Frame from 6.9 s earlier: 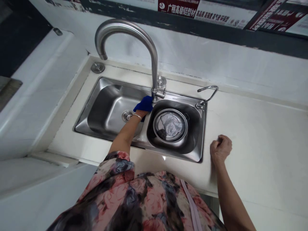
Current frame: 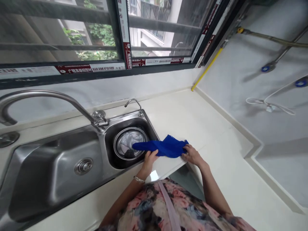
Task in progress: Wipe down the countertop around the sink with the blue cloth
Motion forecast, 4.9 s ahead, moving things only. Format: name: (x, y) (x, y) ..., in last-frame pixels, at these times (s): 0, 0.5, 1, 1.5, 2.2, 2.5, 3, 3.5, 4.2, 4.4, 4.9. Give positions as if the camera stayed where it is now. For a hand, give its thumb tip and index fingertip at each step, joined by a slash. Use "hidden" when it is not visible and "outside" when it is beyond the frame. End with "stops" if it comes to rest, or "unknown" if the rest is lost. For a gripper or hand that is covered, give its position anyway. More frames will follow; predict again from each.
blue cloth: (165, 147) (165, 151) (168, 151) (179, 133) (188, 136) (195, 119) (174, 131) (207, 125) (174, 129) (187, 134) (211, 115)
left hand: (159, 149)/(155, 153) (162, 156)/(161, 155) unknown
right hand: (183, 152)/(182, 146) (169, 163)/(166, 152) (177, 147)/(180, 152) (204, 134)/(204, 135) (186, 141)/(184, 133) (188, 119)/(193, 116) (171, 140)/(168, 130) (201, 126)/(205, 122) (172, 137)/(170, 127) (188, 141)/(186, 131) (203, 113)/(209, 112)

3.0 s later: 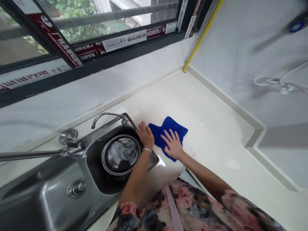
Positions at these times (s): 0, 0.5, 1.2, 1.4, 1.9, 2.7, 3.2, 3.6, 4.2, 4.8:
blue cloth: (167, 135) (204, 118) (168, 131) (182, 134) (207, 103) (191, 123) (203, 92) (159, 89) (170, 105) (141, 99)
right hand: (166, 146)/(161, 135) (198, 120)/(202, 113) (167, 142)/(162, 131) (185, 142)/(181, 131) (198, 103)/(206, 99) (191, 129)/(187, 119) (194, 90)/(200, 88) (148, 97)/(149, 90) (169, 110)/(165, 104) (136, 107)/(134, 100)

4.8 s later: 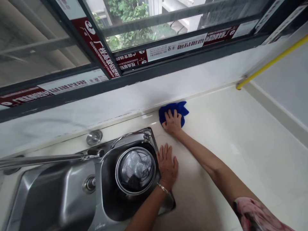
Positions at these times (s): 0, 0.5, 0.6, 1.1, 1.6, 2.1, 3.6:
blue cloth: (173, 113) (141, 122) (141, 121) (187, 113) (136, 125) (157, 118) (168, 136)
left hand: (173, 157)/(172, 146) (172, 158)/(171, 147) (172, 158)/(171, 147) (174, 159)/(172, 147) (175, 159)/(171, 148) (174, 158)/(172, 147) outside
right hand: (164, 121)/(165, 112) (142, 128)/(135, 127) (143, 128)/(136, 126) (182, 117)/(180, 110) (137, 129)/(130, 128) (158, 125)/(153, 120) (162, 143)/(161, 132)

